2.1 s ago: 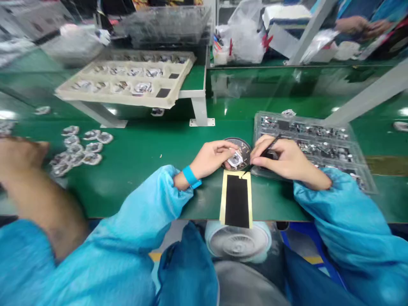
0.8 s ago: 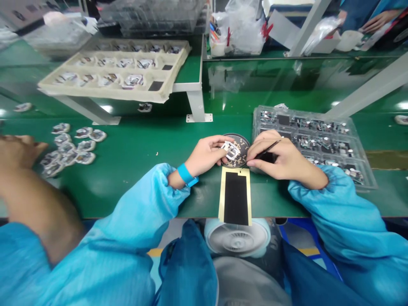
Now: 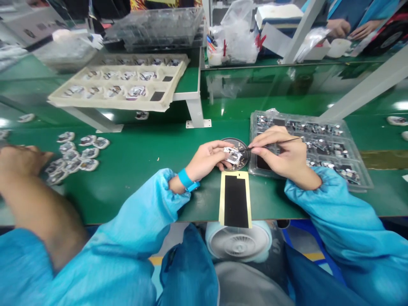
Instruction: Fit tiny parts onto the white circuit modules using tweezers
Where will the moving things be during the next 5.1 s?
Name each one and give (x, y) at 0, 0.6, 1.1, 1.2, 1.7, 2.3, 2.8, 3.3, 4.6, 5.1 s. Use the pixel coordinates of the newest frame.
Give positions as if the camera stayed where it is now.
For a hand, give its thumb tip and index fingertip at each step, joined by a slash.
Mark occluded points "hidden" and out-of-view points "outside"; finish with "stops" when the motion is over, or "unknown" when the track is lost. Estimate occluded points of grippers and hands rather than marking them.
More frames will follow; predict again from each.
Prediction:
black tweezers: (275, 143) (269, 122) (267, 112) (265, 113) (272, 108) (251, 136) (248, 136) (246, 134) (247, 146) (243, 142)
white circuit module: (233, 156) (236, 152) (236, 156) (235, 156) (223, 151) (225, 140) (228, 140) (229, 140) (225, 148) (193, 133)
small circuit board: hidden hidden hidden hidden (256, 117) (229, 145) (229, 143) (230, 142) (226, 148) (195, 132)
left hand: (231, 155)/(235, 147) (236, 154)/(229, 147) (238, 150)/(231, 151) (236, 149)/(231, 151) (224, 144)/(228, 142) (229, 149)/(226, 130) (231, 151)/(228, 130) (231, 147)/(231, 134) (226, 151)/(228, 150) (195, 132)/(195, 136)
right hand: (252, 149)/(254, 148) (287, 128)/(289, 132) (263, 118)/(261, 114) (261, 120)/(258, 114) (257, 115)/(258, 113) (232, 148)/(235, 151) (232, 142)/(236, 150) (231, 147)/(235, 138) (235, 151)/(230, 147) (239, 143)/(237, 142)

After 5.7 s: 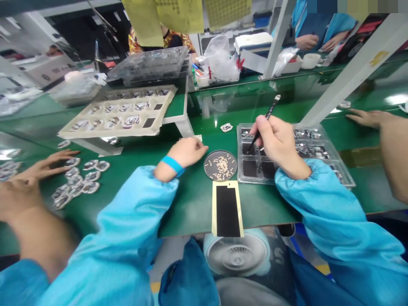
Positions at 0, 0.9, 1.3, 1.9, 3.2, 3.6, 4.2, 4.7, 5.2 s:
black tweezers: (263, 124) (236, 162) (241, 158) (244, 161) (255, 139) (276, 134) (248, 123) (238, 148) (233, 150)
white circuit module: (226, 128) (215, 171) (217, 176) (216, 172) (215, 172) (213, 169) (215, 166) (213, 159) (213, 157)
left hand: (207, 146)/(202, 148) (219, 166)/(222, 163) (219, 174)/(226, 167) (216, 174)/(224, 164) (217, 172)/(220, 164) (222, 168)/(220, 164) (212, 160)/(218, 159) (213, 162)/(215, 151) (218, 168)/(214, 147)
right hand: (253, 120)/(248, 134) (229, 174)/(228, 173) (229, 170)/(229, 168) (230, 174)/(230, 172) (251, 141)/(251, 143) (266, 138)/(273, 142) (244, 129)/(245, 125) (222, 158)/(225, 154) (217, 157)/(222, 162)

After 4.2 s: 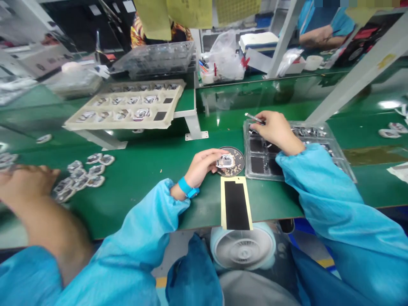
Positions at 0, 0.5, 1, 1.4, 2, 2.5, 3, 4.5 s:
black tweezers: (256, 120) (250, 143) (244, 145) (243, 146) (244, 140) (245, 142) (239, 144) (250, 152)
white circuit module: (226, 161) (224, 154) (225, 151) (225, 153) (225, 150) (228, 151) (226, 152) (226, 156)
small circuit board: hidden (233, 153) (226, 153) (225, 154) (225, 151) (228, 152) (226, 153) (228, 156)
left hand: (223, 154)/(228, 154) (224, 157)/(225, 146) (230, 162)/(225, 142) (227, 160)/(224, 143) (227, 157)/(214, 140) (231, 155)/(223, 142) (223, 154)/(227, 145) (226, 154)/(227, 148)
right hand: (252, 125)/(253, 122) (235, 152)/(236, 149) (230, 151)/(233, 156) (229, 152)/(233, 158) (232, 154)/(235, 147) (232, 160)/(234, 148) (228, 154)/(231, 149) (235, 160)/(234, 157)

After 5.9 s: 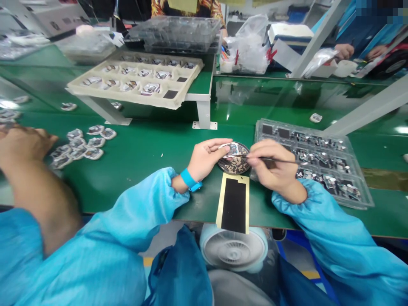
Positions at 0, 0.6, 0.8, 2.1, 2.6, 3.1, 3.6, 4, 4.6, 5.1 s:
black tweezers: (269, 159) (252, 152) (250, 151) (253, 147) (244, 154) hidden hidden hidden hidden (223, 168)
white circuit module: (233, 150) (237, 151) (237, 149) (232, 157) (231, 154) (219, 147) (178, 116) (179, 107) (179, 107) hidden
small circuit board: (235, 150) (234, 151) (232, 150) (233, 157) (227, 153) (221, 149) hidden hidden hidden hidden
left hand: (234, 148)/(233, 142) (239, 155)/(235, 148) (238, 154)/(234, 151) (233, 156)/(229, 156) (231, 157)/(231, 155) (218, 144)/(216, 146) (175, 114)/(175, 120) (206, 145)/(205, 147) (213, 151)/(213, 154) (221, 152)/(225, 144)
right hand: (251, 159)/(249, 159) (238, 154)/(239, 153) (237, 153)/(242, 155) (243, 146)/(241, 145) (237, 156)/(236, 154) (243, 150)/(240, 149) (239, 154)/(238, 153) (238, 156)/(237, 155) (238, 157)/(237, 155) (233, 162)/(224, 159)

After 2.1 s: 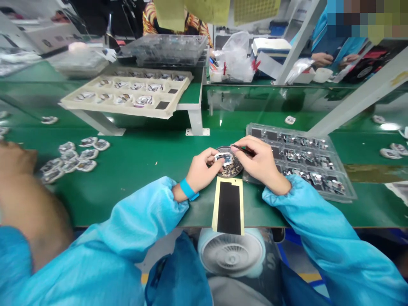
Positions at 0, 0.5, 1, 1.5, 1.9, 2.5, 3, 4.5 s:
black tweezers: (244, 150) (236, 157) hidden hidden hidden hidden (217, 171) hidden
white circuit module: (223, 160) (222, 158) (211, 152) (172, 124) (173, 116) (173, 116) hidden hidden
small circuit board: (226, 161) (220, 157) (214, 153) hidden hidden hidden hidden hidden
left hand: (225, 159)/(222, 160) (224, 160)/(224, 158) (211, 149)/(210, 151) (169, 122)/(170, 128) (201, 150)/(200, 152) (208, 156)/(208, 159) (213, 156)/(217, 148) (226, 172)/(241, 157)
right hand: (234, 149)/(232, 149) (230, 159)/(228, 157) (235, 153)/(232, 152) (232, 157)/(231, 157) (231, 159)/(230, 158) (231, 160)/(231, 159) (226, 165)/(218, 162) (224, 171)/(214, 171)

